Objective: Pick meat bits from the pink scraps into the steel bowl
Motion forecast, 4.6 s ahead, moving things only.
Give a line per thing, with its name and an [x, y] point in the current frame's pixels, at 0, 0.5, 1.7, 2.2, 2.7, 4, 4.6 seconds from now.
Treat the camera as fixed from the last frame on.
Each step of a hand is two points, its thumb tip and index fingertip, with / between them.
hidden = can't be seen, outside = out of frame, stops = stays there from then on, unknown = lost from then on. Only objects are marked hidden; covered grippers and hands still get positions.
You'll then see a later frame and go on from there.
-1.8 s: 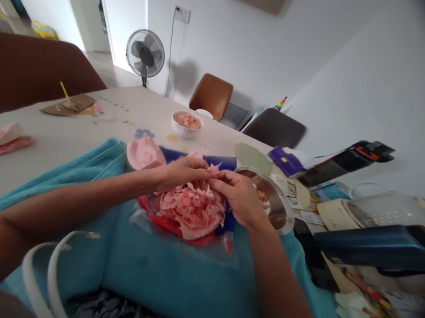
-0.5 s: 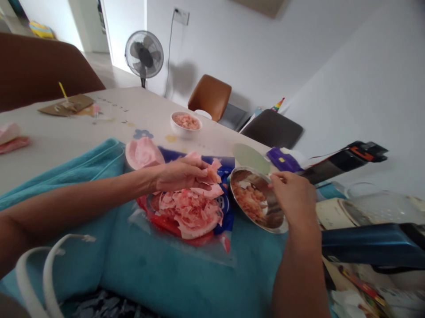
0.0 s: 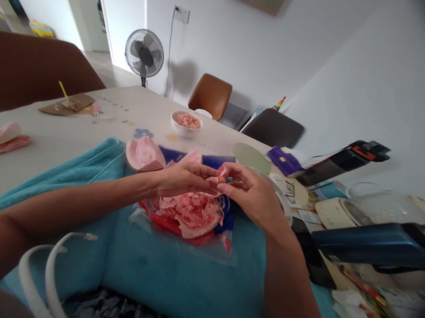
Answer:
pink fleshy piece with membrane: [221, 178] [241, 173] [232, 211] [224, 215] [222, 213] [225, 212] [195, 190]
left hand: [213, 187]/[225, 180] [206, 151]/[226, 168] [281, 174]/[287, 177] [261, 194]/[277, 198] [249, 189]/[264, 191] [225, 215]/[224, 213] [193, 196]/[198, 188]
right hand: [221, 180]/[221, 168] [241, 168]/[255, 169] [234, 209]/[241, 206] [228, 216]/[234, 211] [225, 214]/[231, 209] [240, 202]/[223, 201] [203, 182]/[202, 182]

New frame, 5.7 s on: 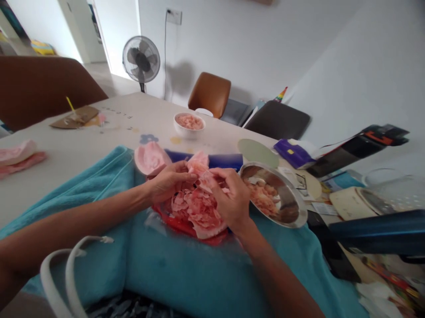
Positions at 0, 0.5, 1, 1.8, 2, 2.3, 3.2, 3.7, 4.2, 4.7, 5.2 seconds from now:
pink fleshy piece with membrane: [205, 179] [205, 176] [203, 177] [197, 176] [197, 177] [195, 176] [200, 184] [201, 181] [198, 179] [203, 182] [193, 176]
left hand: [200, 177]/[193, 172] [201, 179]/[195, 173] [201, 173]/[196, 174] [203, 178]/[202, 177] [205, 180]/[206, 181] [202, 175]/[200, 178] [202, 192]/[200, 190] [202, 188]/[201, 189] [198, 185]/[195, 188] [198, 184]/[185, 179] [203, 184]/[201, 187]
right hand: [212, 176]/[208, 172] [209, 179]/[205, 180] [205, 182]/[200, 181] [200, 182]/[194, 182] [200, 184]/[195, 186] [198, 185]/[190, 187] [205, 184]/[206, 188] [204, 185]/[206, 187] [220, 185]/[225, 186] [213, 182]/[215, 183] [203, 185]/[202, 187]

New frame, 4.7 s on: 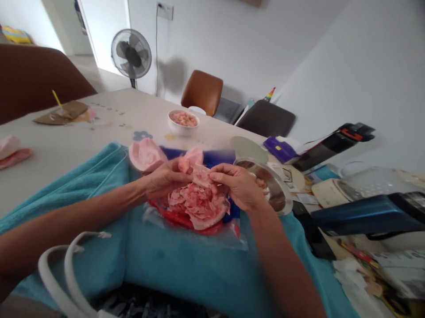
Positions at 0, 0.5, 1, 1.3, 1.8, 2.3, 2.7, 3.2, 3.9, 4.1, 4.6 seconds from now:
pink fleshy piece with membrane: [200, 175] [190, 170] [189, 171] [188, 170] [190, 168] [195, 173] [188, 173] [189, 174] stops
left hand: [195, 177]/[182, 173] [199, 177]/[197, 180] [199, 177]/[198, 184] [199, 174]/[195, 182] [200, 173]/[193, 181] [198, 185]/[193, 186] [196, 185]/[189, 188] [197, 185]/[191, 188] [196, 186]/[194, 188] [196, 188]/[198, 183] [196, 183]/[200, 189]
right hand: [209, 175]/[211, 176] [199, 179]/[199, 180] [198, 176]/[199, 178] [197, 172]/[198, 175] [206, 166]/[207, 168] [214, 163]/[213, 168] [246, 156]/[248, 157] [273, 159]/[263, 158] [219, 167]/[213, 172] [220, 167]/[219, 165] [264, 159]/[263, 165]

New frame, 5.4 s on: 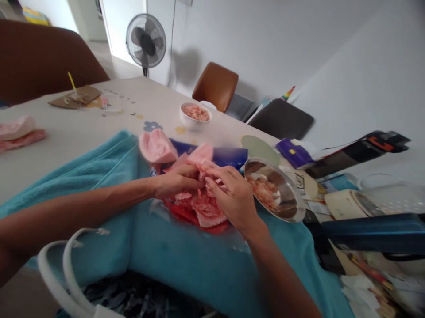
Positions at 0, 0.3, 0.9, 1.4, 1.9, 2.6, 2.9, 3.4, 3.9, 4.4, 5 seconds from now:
pink fleshy piece with membrane: [203, 176] [205, 176] [197, 180] [194, 172] [195, 173] [189, 170] [189, 170] [201, 172] [204, 177] [206, 178] [205, 180]
left hand: [208, 187]/[201, 190] [211, 177]/[209, 186] [205, 175]/[204, 177] [202, 173]/[200, 178] [203, 175]/[202, 178] [205, 180]/[200, 179] [204, 180]/[202, 178] [207, 180]/[209, 175] [207, 189]/[202, 185] [202, 188]/[205, 178] [197, 186]/[207, 179]
right hand: [210, 177]/[201, 172] [209, 179]/[204, 176] [201, 181]/[200, 189] [203, 181]/[197, 175] [203, 179]/[201, 177] [203, 182]/[201, 186] [201, 183]/[200, 188] [219, 171]/[215, 178] [212, 179]/[209, 162] [215, 172]/[214, 177] [210, 180]/[206, 183]

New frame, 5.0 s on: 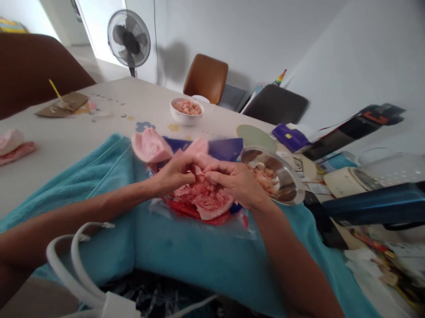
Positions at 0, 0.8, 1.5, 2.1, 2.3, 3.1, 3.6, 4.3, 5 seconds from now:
pink fleshy piece with membrane: [201, 174] [201, 169] [203, 173] [199, 170] [200, 168] [201, 170] [197, 172] [198, 167] [202, 165]
left hand: [194, 180]/[202, 173] [196, 175]/[206, 157] [201, 174]/[201, 174] [204, 173]/[198, 169] [206, 174]/[199, 167] [201, 172]/[199, 173] [195, 171]/[195, 171] [199, 169]/[199, 165] [200, 168]/[203, 165]
right hand: [205, 173]/[202, 176] [205, 166]/[202, 170] [208, 165]/[207, 170] [223, 156]/[221, 154] [201, 171]/[203, 168] [206, 166]/[207, 172] [202, 179]/[204, 183] [274, 160]/[271, 156] [202, 172]/[204, 170]

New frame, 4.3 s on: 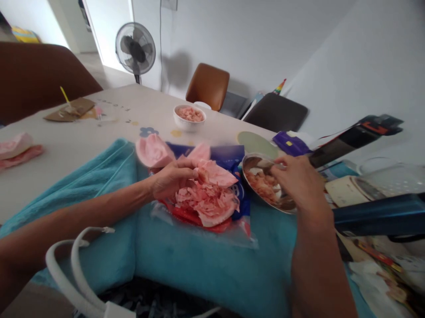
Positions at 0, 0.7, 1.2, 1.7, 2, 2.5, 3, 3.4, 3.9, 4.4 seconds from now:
pink fleshy piece with membrane: [201, 174] [205, 172] [203, 177] [201, 175] [202, 177] [199, 184] [197, 194] [200, 183] [200, 177] [204, 178]
left hand: [202, 176]/[202, 172] [203, 175]/[206, 172] [206, 180]/[206, 180] [204, 180]/[204, 179] [205, 182]/[205, 181] [199, 184]/[204, 184] [193, 195]/[199, 196] [197, 186]/[202, 182] [199, 182]/[202, 175] [205, 184]/[207, 178]
right hand: [275, 168]/[272, 164] [205, 178]/[207, 176] [202, 182]/[206, 187] [203, 178]/[203, 181] [201, 181]/[205, 186] [203, 184]/[203, 187] [204, 199]/[206, 203] [212, 187]/[212, 188] [271, 162]/[272, 170] [249, 160]/[245, 158]

